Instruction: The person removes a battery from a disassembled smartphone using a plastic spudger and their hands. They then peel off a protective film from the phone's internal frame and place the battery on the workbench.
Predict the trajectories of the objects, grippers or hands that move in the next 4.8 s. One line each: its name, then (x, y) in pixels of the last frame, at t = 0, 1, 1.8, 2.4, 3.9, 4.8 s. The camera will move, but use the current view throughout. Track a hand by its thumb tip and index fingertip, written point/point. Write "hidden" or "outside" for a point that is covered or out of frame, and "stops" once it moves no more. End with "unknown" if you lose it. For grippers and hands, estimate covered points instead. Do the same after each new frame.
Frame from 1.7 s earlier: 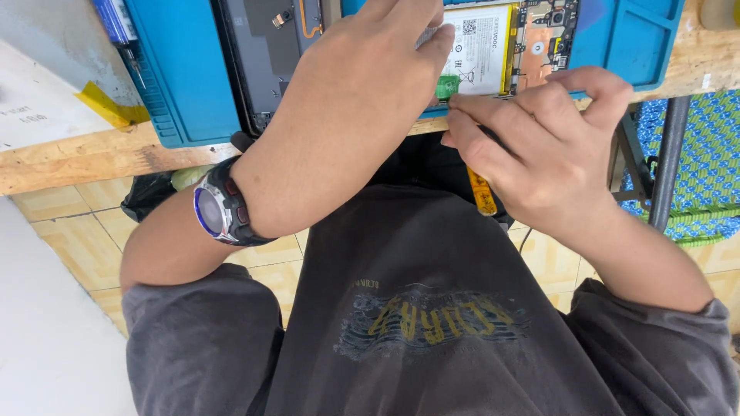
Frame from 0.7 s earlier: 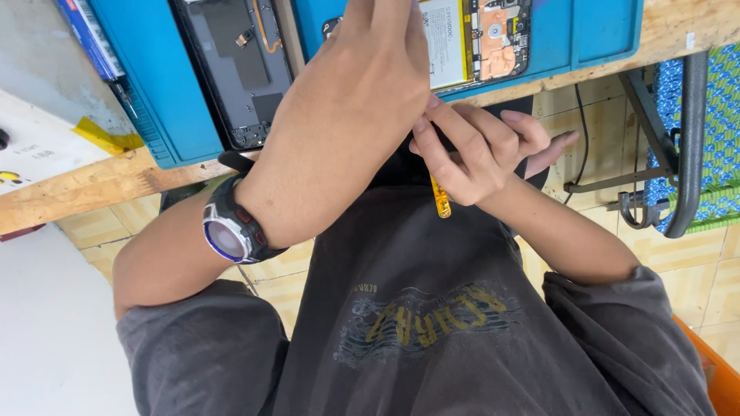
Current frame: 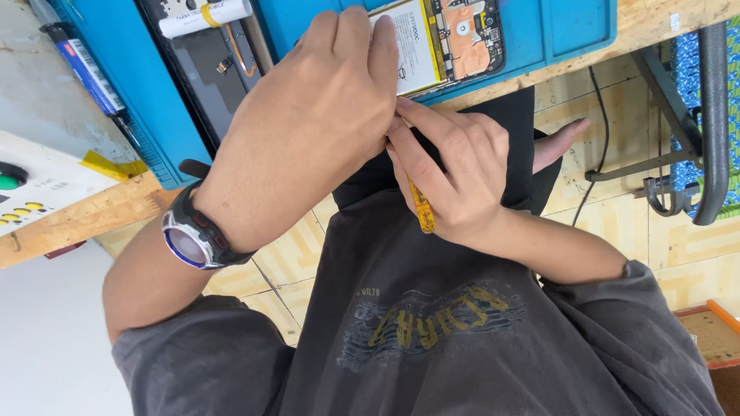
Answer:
white phone battery with yellow edges: (413, 51) (401, 41) (403, 40) (401, 36) (400, 31) (370, 0)
opened smartphone frame: (435, 49) (429, 41) (431, 41) (430, 35) (428, 36) (399, 51)
yellow-handled spudger: (416, 191) (407, 180) (407, 179) (406, 176) (401, 157) (411, 147)
left hand: (369, 68)/(367, 33) (347, 84)/(335, 55) (342, 81)/(334, 52) (347, 77)/(333, 55) (337, 64)/(366, 14) (336, 29)/(333, 9)
right hand: (395, 134)/(394, 123) (385, 119)/(381, 105) (387, 114)/(382, 103) (382, 107)/(380, 100) (377, 92)/(366, 76) (387, 109)/(380, 83)

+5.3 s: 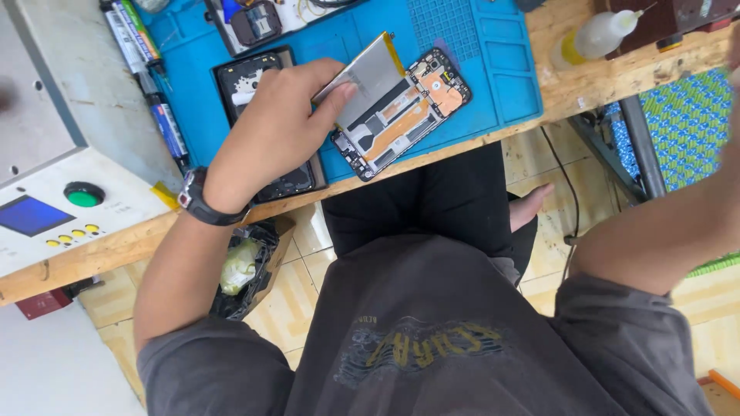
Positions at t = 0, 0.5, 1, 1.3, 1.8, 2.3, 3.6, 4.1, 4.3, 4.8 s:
white phone battery with yellow edges: (363, 79) (352, 94) (364, 104) (377, 111) (386, 113) (343, 113) (422, 192) (430, 191) (427, 210) (435, 214)
opened smartphone frame: (397, 116) (397, 116) (397, 123) (398, 125) (399, 126) (399, 127) (401, 134) stops
left hand: (352, 85)/(345, 103) (364, 108)/(345, 91) (365, 107)/(364, 96) (378, 118)/(381, 104) (385, 117)/(386, 106) (335, 128)/(324, 98) (413, 194)/(408, 178) (425, 185)/(417, 166) (421, 205)/(418, 187) (440, 223)/(432, 208)

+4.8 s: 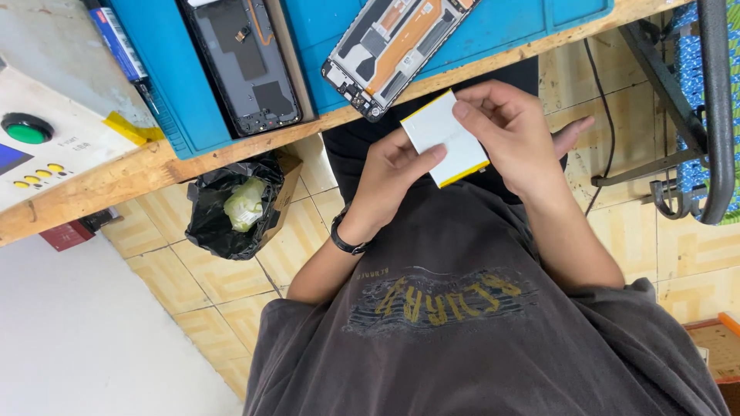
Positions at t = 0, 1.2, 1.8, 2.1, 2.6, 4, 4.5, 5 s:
white phone battery with yellow edges: (445, 140) (440, 117) (443, 179) (402, 192) (172, 155) (218, 54) (224, 62) (224, 62)
opened smartphone frame: (402, 37) (402, 37) (402, 37) (402, 37) (402, 37) (402, 37) (404, 6) outside
left hand: (449, 150)/(442, 132) (434, 123)/(427, 96) (422, 186)/(415, 176) (400, 229)/(369, 166) (216, 172)/(105, 172) (255, 61)/(150, 41) (428, 70)/outside (370, 26)/outside
right hand: (455, 107)/(454, 99) (444, 121)/(437, 89) (458, 170)/(435, 132) (414, 180)/(389, 148) (223, 49)/(148, 11) outside (537, 133)/(520, 119) (476, 17)/(406, 37)

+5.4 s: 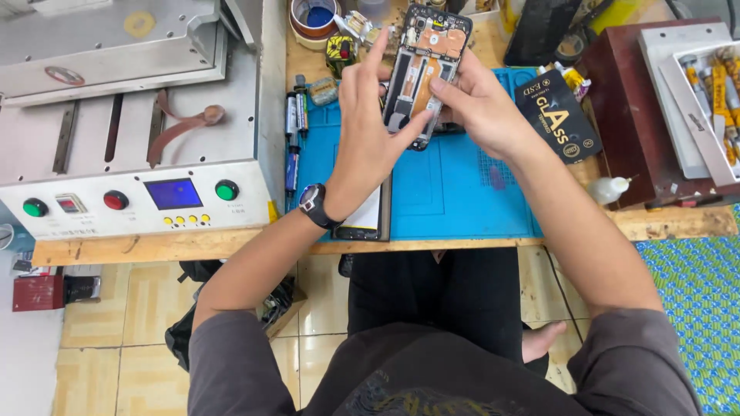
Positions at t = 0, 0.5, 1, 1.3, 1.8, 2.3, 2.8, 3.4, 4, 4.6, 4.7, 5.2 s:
opened smartphone frame: (423, 76) (410, 98) (412, 95) (413, 93) (424, 77) (418, 86) (424, 84) (428, 90) (428, 103) (437, 90) (441, 86) (432, 84)
left hand: (430, 107)/(378, 36) (387, 98)/(370, 82) (384, 95)/(377, 87) (391, 96)/(377, 90) (413, 119)/(401, 110) (411, 114)/(409, 108) (409, 119)/(411, 117) (409, 125)/(407, 124) (411, 131)/(410, 130) (412, 134)/(411, 105) (412, 130)/(411, 101) (420, 135)/(430, 120)
right hand: (432, 82)/(423, 54) (426, 106)/(422, 81) (423, 123)/(420, 80) (425, 115)/(425, 76) (435, 110)/(442, 81) (424, 124)/(440, 82) (408, 135)/(430, 64) (418, 132)/(427, 59) (411, 142)/(436, 69) (428, 134)/(446, 55) (432, 129)/(450, 44) (437, 103)/(433, 83)

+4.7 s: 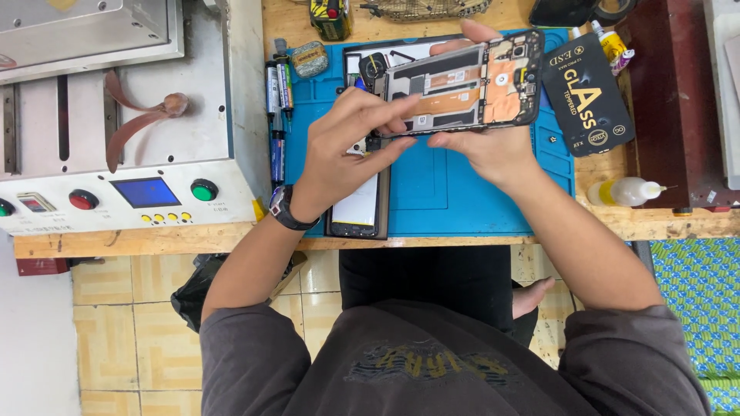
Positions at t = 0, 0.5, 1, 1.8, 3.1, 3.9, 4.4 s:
opened smartphone frame: (451, 90) (439, 78) (414, 110) (411, 110) (411, 118) (418, 111) (420, 113)
left hand: (413, 137)/(413, 108) (422, 139)/(436, 127) (390, 108)/(373, 74) (382, 99)/(376, 98) (384, 105)/(385, 109) (399, 115)/(380, 78) (394, 107)/(387, 89)
right hand: (437, 142)/(466, 27) (445, 97)/(441, 67) (420, 126)/(414, 96) (414, 127)/(421, 93) (410, 128)/(421, 100) (417, 126)/(432, 94) (416, 128)/(431, 96)

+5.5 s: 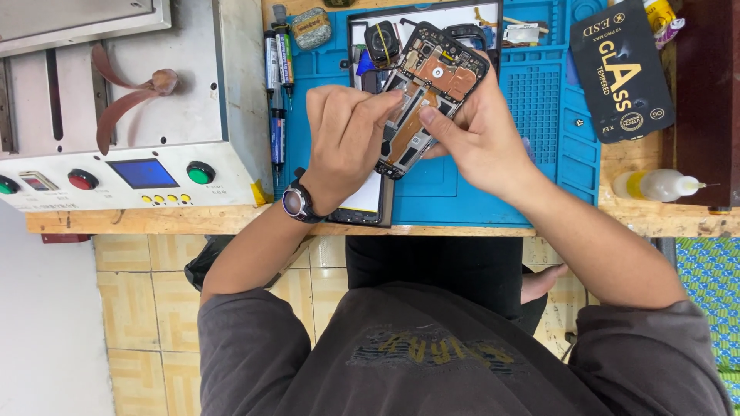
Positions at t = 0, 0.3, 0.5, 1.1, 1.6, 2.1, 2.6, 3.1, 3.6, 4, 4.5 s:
opened smartphone frame: (424, 99) (427, 98) (428, 99) (431, 97) (433, 79) (429, 77) (437, 83) (436, 91) (440, 90) stops
clear protective film: hidden hidden hidden (409, 100) (412, 85) (411, 78) (414, 82) (416, 92) (421, 97) (424, 97) (426, 102)
left hand: (397, 101)/(399, 94) (398, 103)/(399, 97) (401, 106)/(401, 99) (404, 111)/(407, 105) (411, 109)/(375, 61) (394, 87)/(378, 61) (393, 94)/(398, 84) (392, 104)/(403, 97) (405, 109)/(407, 104) (409, 117)/(412, 108) (406, 125)/(415, 115)
right hand: (421, 111)/(446, 59) (422, 110)/(449, 57) (425, 112)/(451, 53) (429, 105)/(443, 61) (437, 86)/(467, 39) (432, 98)/(463, 49) (421, 97)/(460, 53) (423, 102)/(460, 56) (425, 100)/(453, 65) (424, 99)/(450, 63) (423, 99)/(445, 62)

